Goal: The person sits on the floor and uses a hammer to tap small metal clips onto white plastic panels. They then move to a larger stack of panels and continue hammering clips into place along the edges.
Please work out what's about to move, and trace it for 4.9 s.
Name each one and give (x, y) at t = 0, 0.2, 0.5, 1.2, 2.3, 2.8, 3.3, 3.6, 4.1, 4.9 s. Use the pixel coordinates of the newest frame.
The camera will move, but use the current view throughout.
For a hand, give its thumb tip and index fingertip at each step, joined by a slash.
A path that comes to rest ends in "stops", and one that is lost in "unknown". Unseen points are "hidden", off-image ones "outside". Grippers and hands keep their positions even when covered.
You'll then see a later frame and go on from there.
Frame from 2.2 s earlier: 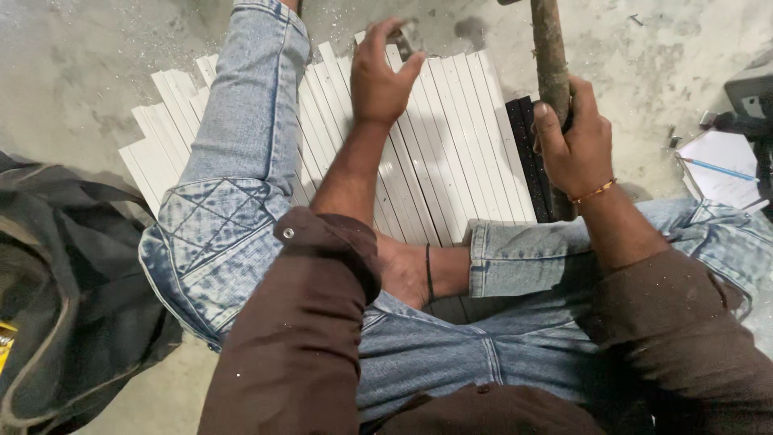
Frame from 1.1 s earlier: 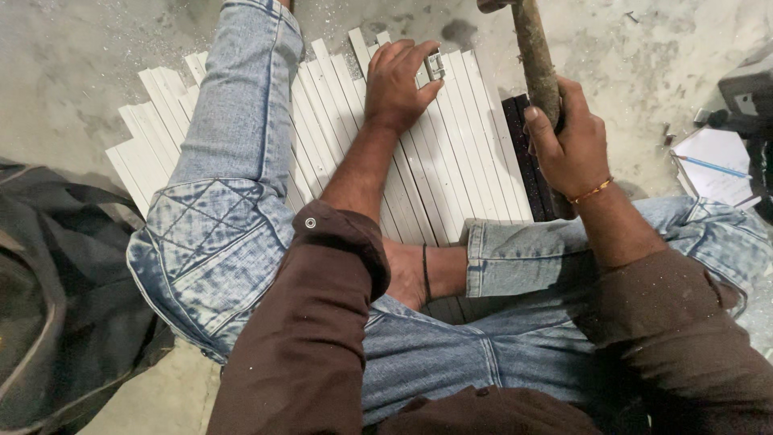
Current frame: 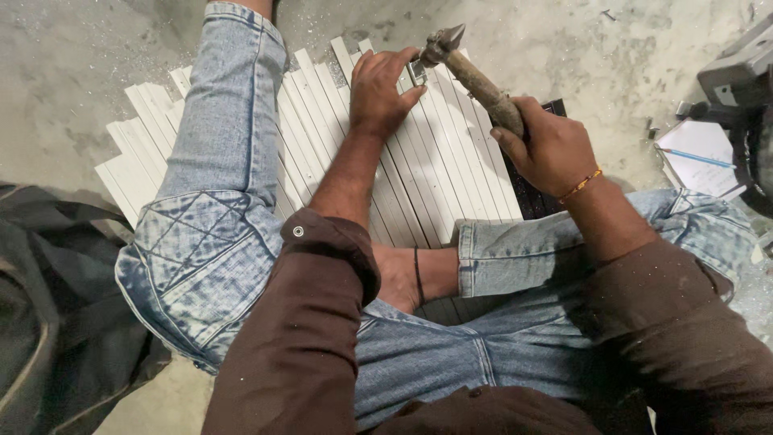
wooden-handled hammer: (495, 101) (489, 101) (485, 96) (533, 55) (540, 67) (554, 69) (543, 74) (536, 77) (519, 93) (511, 92)
small metal clip: (417, 71) (411, 76) (409, 75) (395, 66) (408, 72) (430, 49) (421, 74) stops
left hand: (423, 91)/(414, 49) (417, 92)/(407, 51) (417, 91)/(407, 51) (400, 92)/(377, 49) (410, 90)/(396, 54) (436, 73)/(417, 38) (424, 92)/(410, 60) stops
right hand: (495, 132)/(510, 103) (489, 133)/(505, 103) (490, 125)/(505, 101) (528, 91)/(550, 78) (534, 98)/(556, 85) (543, 90)/(563, 79) (534, 96)/(552, 81) (526, 102)/(548, 91) (513, 122)/(534, 105) (506, 117)/(528, 101)

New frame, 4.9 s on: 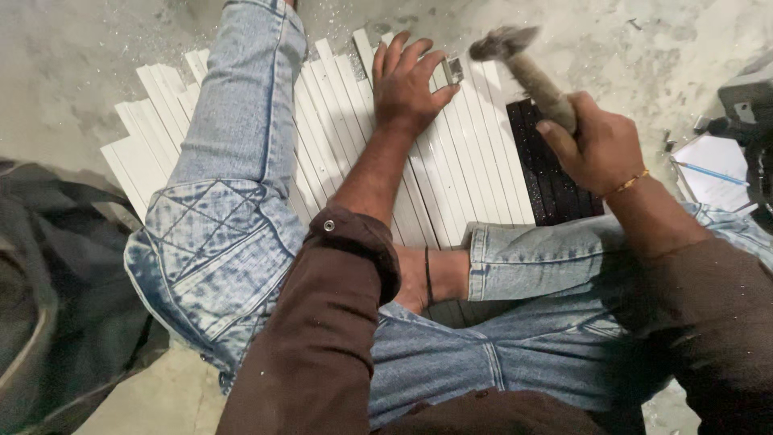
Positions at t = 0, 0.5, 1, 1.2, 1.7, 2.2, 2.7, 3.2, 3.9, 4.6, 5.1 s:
wooden-handled hammer: (548, 99) (589, 75) (590, 79) (581, 76) (577, 82) (568, 90) (588, 97) (606, 69) (607, 65) (585, 80) (564, 95)
small metal clip: (453, 70) (465, 69) (471, 62) (466, 61) (468, 65) (467, 64) (466, 66) (470, 64) (483, 62) stops
left hand: (456, 88)/(443, 52) (461, 86)/(453, 47) (472, 79)/(459, 47) (468, 80)/(453, 47) (467, 85)/(455, 47) (466, 85)/(457, 49) (467, 83)/(455, 50) (470, 82)/(457, 46) (482, 82)/(470, 48) stops
right hand: (542, 124)/(564, 110) (572, 98)/(588, 98) (572, 99)/(589, 96) (565, 99)/(581, 99) (560, 105)/(582, 103) (556, 112)/(579, 105) (562, 114)/(582, 102) (592, 90)/(604, 100) (590, 86)/(602, 94) (572, 103)/(591, 93) (562, 118)/(583, 99)

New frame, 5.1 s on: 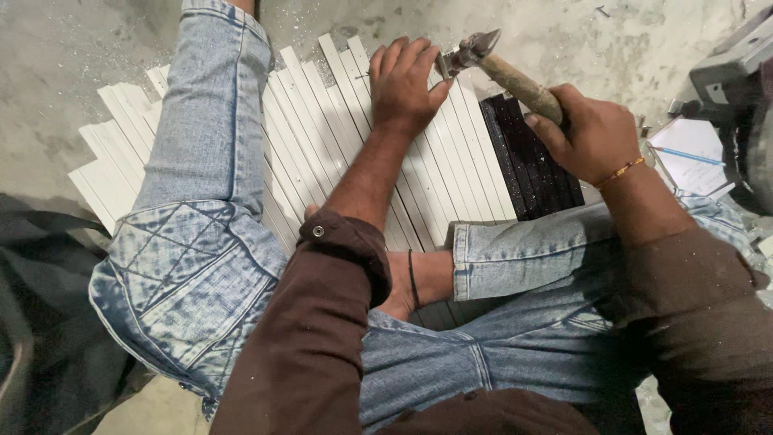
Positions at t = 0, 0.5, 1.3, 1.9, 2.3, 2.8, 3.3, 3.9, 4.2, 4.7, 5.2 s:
wooden-handled hammer: (531, 94) (573, 68) (586, 57) (574, 64) (566, 78) (593, 68) (588, 60) (582, 61) (616, 54) (642, 61) (647, 63)
small metal clip: (446, 66) (449, 63) (463, 58) (461, 59) (460, 60) (461, 58) (459, 59) (461, 51) (492, 28) (500, 108) (498, 113)
left hand: (448, 82)/(435, 47) (445, 86)/(434, 50) (463, 77)/(450, 42) (460, 77)/(448, 41) (458, 78)/(447, 42) (458, 78)/(447, 43) (463, 86)/(433, 15) (464, 71)/(449, 33) (490, 58)/(478, 15) (499, 130)/(494, 94) (497, 134)/(486, 98)
right hand: (531, 117)/(551, 97) (555, 96)/(572, 99) (568, 76)/(577, 86) (562, 85)/(572, 85) (554, 99)/(578, 88) (563, 89)/(589, 85) (574, 81)/(589, 89) (571, 86)/(590, 93) (599, 80)/(620, 81) (634, 87)/(657, 83) (632, 85)/(653, 80)

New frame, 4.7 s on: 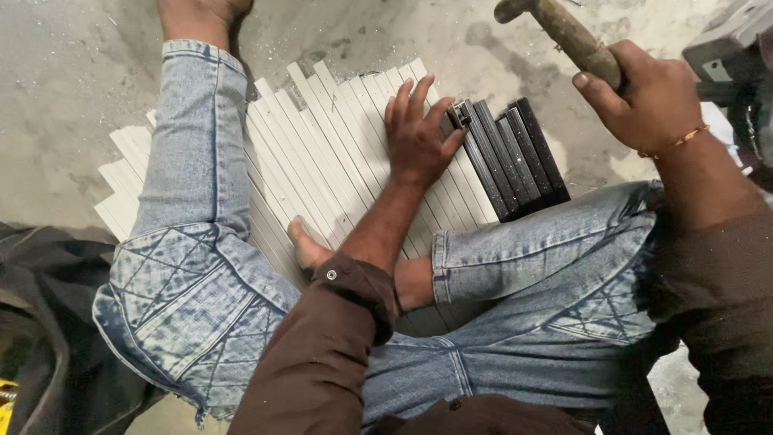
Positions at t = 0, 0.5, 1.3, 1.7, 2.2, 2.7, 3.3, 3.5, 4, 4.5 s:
wooden-handled hammer: (589, 56) (590, 58) (571, 83) (550, 117) (582, 94) (580, 90) (579, 89) (579, 101) (583, 105) (599, 85)
right hand: (583, 84)/(611, 75) (576, 82)/(602, 74) (562, 114)/(590, 94) (552, 140)/(583, 121) (561, 121)/(591, 109) (565, 114)/(598, 107) (564, 115)/(599, 106) (568, 126)/(605, 115) (564, 125)/(589, 116) (574, 108)/(608, 104)

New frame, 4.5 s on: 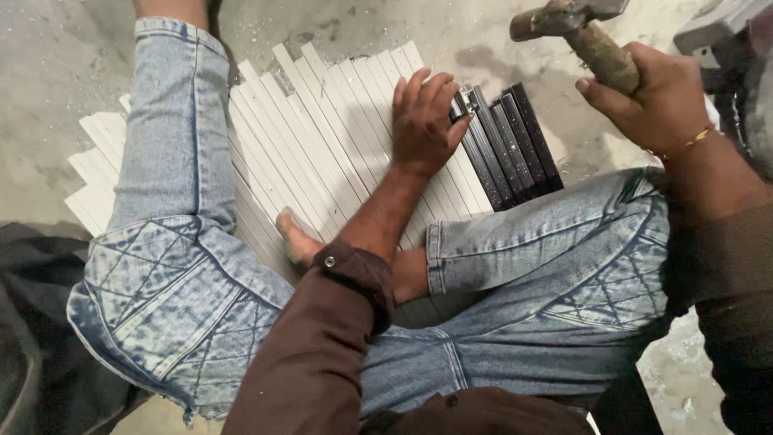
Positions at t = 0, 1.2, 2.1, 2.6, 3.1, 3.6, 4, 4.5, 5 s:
wooden-handled hammer: (612, 65) (597, 90) (576, 102) (622, 72) (630, 66) (623, 71) (624, 86) (609, 117) (618, 109)
small metal clip: (463, 104) (477, 101) (475, 100) (475, 101) (506, 112) (499, 115) stops
left hand: (468, 121)/(455, 85) (478, 121)/(465, 88) (478, 120)/(462, 88) (473, 122)/(462, 88) (503, 134)/(490, 99) (498, 140)/(485, 108) stops
right hand: (587, 90)/(621, 86) (589, 113)/(618, 103) (577, 122)/(602, 112) (599, 92)/(627, 95) (604, 81)/(631, 81) (601, 88)/(630, 90) (606, 107)/(630, 97) (607, 140)/(620, 120) (603, 133)/(615, 112)

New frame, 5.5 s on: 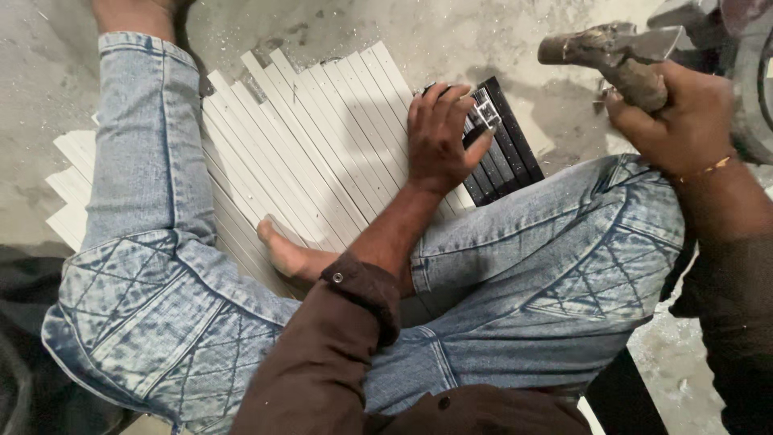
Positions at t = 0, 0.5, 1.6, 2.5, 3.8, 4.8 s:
wooden-handled hammer: (638, 82) (650, 71) (599, 100) (635, 76) (610, 87) (627, 90)
small metal clip: (484, 110) (490, 98) (486, 101) (486, 108) (491, 94) (489, 94)
left hand: (489, 132)/(474, 99) (492, 122)/(475, 89) (485, 126)/(469, 92) (486, 128)/(474, 90) (493, 112)/(477, 80) (489, 113)/(475, 82)
right hand: (611, 95)/(632, 90) (622, 92)/(641, 99) (591, 119)/(609, 101) (605, 93)/(620, 91) (590, 99)/(617, 101) (598, 109)/(607, 89)

